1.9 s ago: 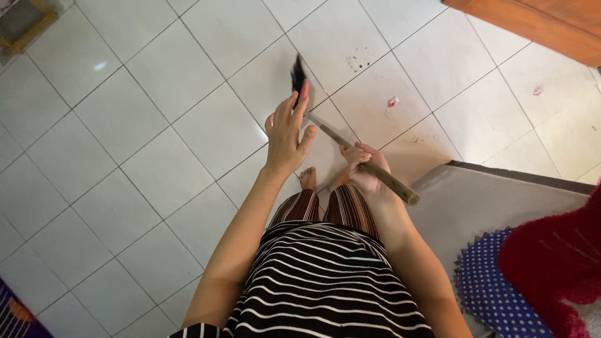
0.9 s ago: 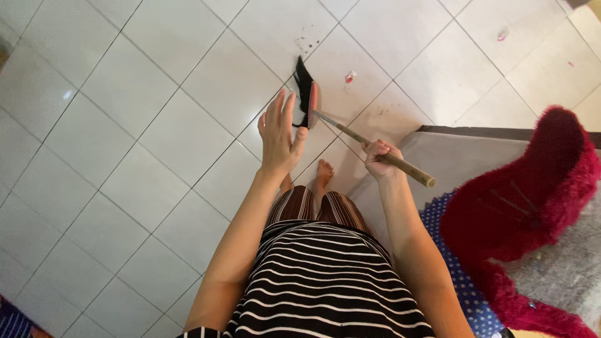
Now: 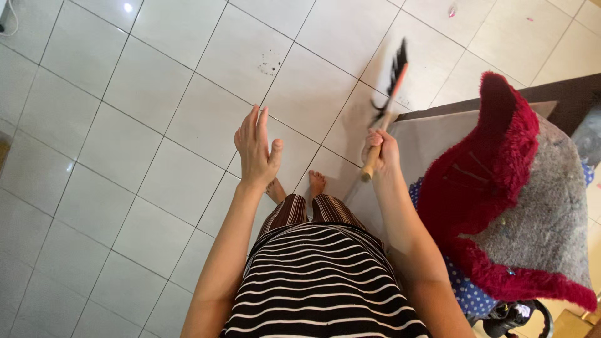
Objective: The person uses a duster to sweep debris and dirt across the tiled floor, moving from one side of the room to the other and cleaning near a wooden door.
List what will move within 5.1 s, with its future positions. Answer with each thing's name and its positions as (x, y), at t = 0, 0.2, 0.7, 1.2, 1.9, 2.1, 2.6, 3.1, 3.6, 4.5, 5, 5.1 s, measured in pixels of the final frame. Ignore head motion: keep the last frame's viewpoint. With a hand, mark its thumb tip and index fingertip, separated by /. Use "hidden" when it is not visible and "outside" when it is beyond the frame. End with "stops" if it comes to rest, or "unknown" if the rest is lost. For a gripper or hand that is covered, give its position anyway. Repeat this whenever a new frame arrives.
broom with black bristles and wooden handle: (386, 120) (365, 132) (317, 158) (364, 128) (288, 148) (246, 157) (227, 152) (259, 117) (309, 114) (232, 102) (289, 70) (300, 73)
left hand: (281, 138)/(266, 109) (289, 140)/(275, 105) (303, 144)/(286, 108) (296, 151)/(279, 113) (209, 171)/(189, 136) (187, 184)/(167, 150) (168, 204)/(146, 178) (186, 190)/(165, 160) (204, 173)/(184, 139) (183, 155)/(160, 124) (189, 141)/(169, 110) (187, 141)/(168, 107)
right hand: (376, 129)/(376, 133) (374, 143)/(369, 144) (336, 153)/(325, 156) (373, 138)/(374, 142) (300, 160)/(294, 161) (286, 169)/(273, 174) (261, 150)/(247, 155) (309, 113)/(294, 115) (328, 114)/(324, 109) (261, 103)/(250, 104) (327, 80)/(315, 78) (332, 81)/(321, 78)

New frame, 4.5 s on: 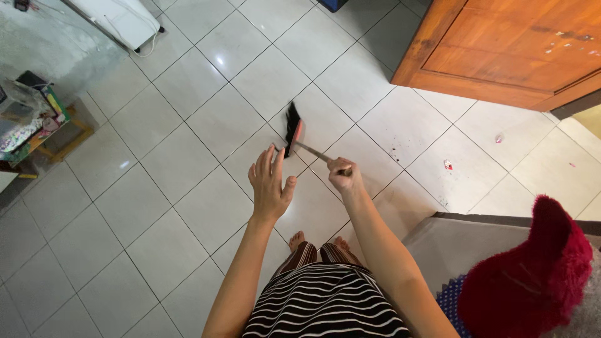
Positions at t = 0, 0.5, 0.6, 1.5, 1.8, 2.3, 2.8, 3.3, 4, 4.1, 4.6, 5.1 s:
broom with black bristles and wooden handle: (315, 152) (368, 142) (378, 147) (266, 160) (265, 170) (311, 185) (294, 189) (245, 206) (275, 203) (286, 204) (340, 185) (310, 170)
left hand: (295, 176)/(282, 150) (304, 168)/(292, 142) (303, 167)/(293, 140) (226, 183)/(213, 159) (212, 193)/(201, 170) (223, 191)/(218, 164) (218, 195)/(216, 169) (208, 198)/(201, 172) (205, 206)/(199, 185) (214, 204)/(207, 182) (249, 192)/(241, 170) (234, 191)/(222, 172)
right hand: (338, 160)/(327, 158) (399, 158)/(387, 154) (403, 160)/(393, 156) (301, 166)/(290, 165) (299, 163)/(288, 163) (359, 189)/(348, 186) (301, 195)/(296, 196) (275, 200)/(271, 201) (297, 195)/(290, 198) (310, 195)/(306, 197) (358, 187)/(355, 187) (308, 183)/(308, 184)

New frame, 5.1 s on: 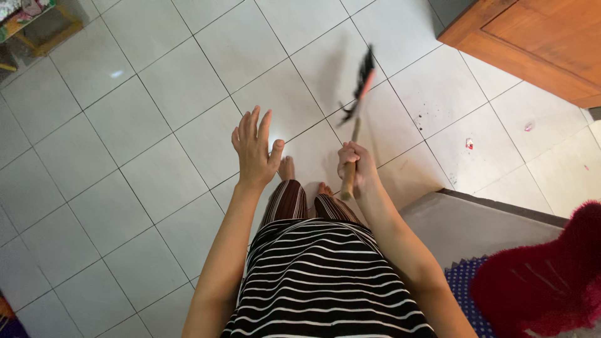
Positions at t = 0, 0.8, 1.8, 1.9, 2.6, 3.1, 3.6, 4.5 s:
broom with black bristles and wooden handle: (357, 127) (287, 95) (361, 76) (353, 70) (299, 51) (350, 12) (419, 31) (421, 25)
left hand: (283, 139)/(269, 112) (236, 49)/(224, 27) (267, 26)/(267, 3) (266, 24)/(266, 1) outside outside outside outside
right hand: (351, 141)/(350, 143) (310, 94)/(298, 97) (348, 90)/(348, 93) (343, 84)/(342, 87) (316, 59)/(307, 60) (368, 27)/(358, 24) (437, 55)/(429, 49) (414, 53)/(413, 46)

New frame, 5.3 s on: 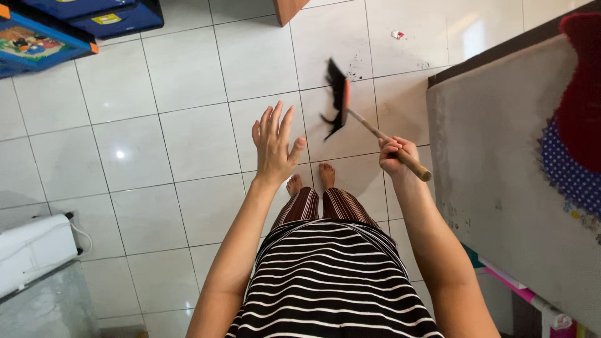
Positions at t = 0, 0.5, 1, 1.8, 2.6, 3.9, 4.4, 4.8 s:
broom with black bristles and wooden handle: (368, 126) (371, 142) (363, 183) (407, 101) (408, 97) (377, 83) (326, 105) (357, 70)
left hand: (304, 139)/(292, 108) (305, 148)/(295, 117) (329, 157)/(325, 122) (378, 109)/(365, 79) (395, 73)/(378, 43) (331, 90)/(307, 65) (324, 98)/(298, 74) (322, 100)/(295, 77)
right hand: (393, 137)/(382, 138) (382, 163)/(373, 164) (384, 192)/(373, 193) (403, 115)/(402, 118) (418, 114)/(413, 118) (387, 99)/(383, 103) (347, 102)/(341, 105) (388, 68)/(382, 71)

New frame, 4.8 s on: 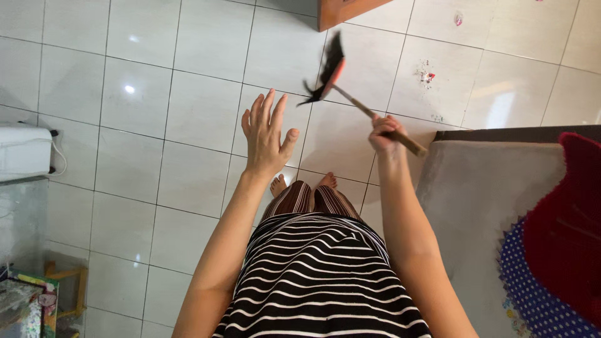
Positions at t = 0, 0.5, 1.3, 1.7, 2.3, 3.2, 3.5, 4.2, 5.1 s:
broom with black bristles and wooden handle: (359, 105) (396, 124) (355, 161) (386, 143) (408, 61) (352, 50) (367, 45) outside outside
left hand: (298, 130)/(284, 97) (317, 130)/(308, 98) (342, 141)/(335, 103) (357, 124)/(352, 89) (351, 18)/outside outside outside outside outside
right hand: (387, 115)/(381, 116) (414, 143)/(408, 141) (379, 163)/(364, 163) (405, 154)/(396, 155) (409, 73)/(404, 74) (376, 59)/(365, 56) (391, 56)/(380, 56) (391, 8)/(388, 8) outside

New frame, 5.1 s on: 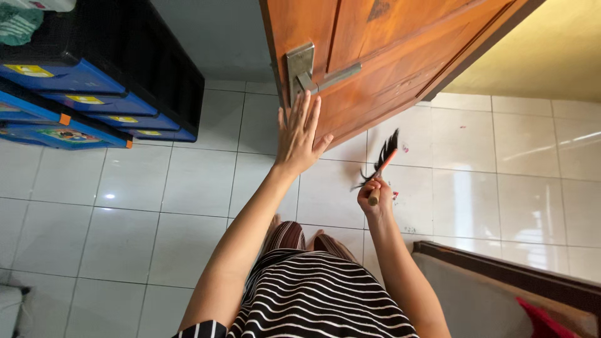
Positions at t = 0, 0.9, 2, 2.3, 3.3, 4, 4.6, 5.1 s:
broom with black bristles and wooden handle: (379, 172) (335, 142) (284, 129) (284, 140) (380, 141) (394, 152) (378, 106) (389, 116)
left hand: (332, 135)/(316, 98) (306, 96)/(295, 56) (278, 35)/outside (275, 56)/(258, 17) (338, 89)/(334, 52) (360, 86)/(362, 50) (375, 51)/(386, 16) (370, 47)/(380, 11)
right hand: (375, 176)/(378, 180) (351, 141)/(356, 149) (301, 141)/(291, 137) (300, 150)/(291, 148) (375, 158)/(371, 157) (393, 167)/(389, 166) (385, 125)/(382, 119) (396, 135)/(392, 130)

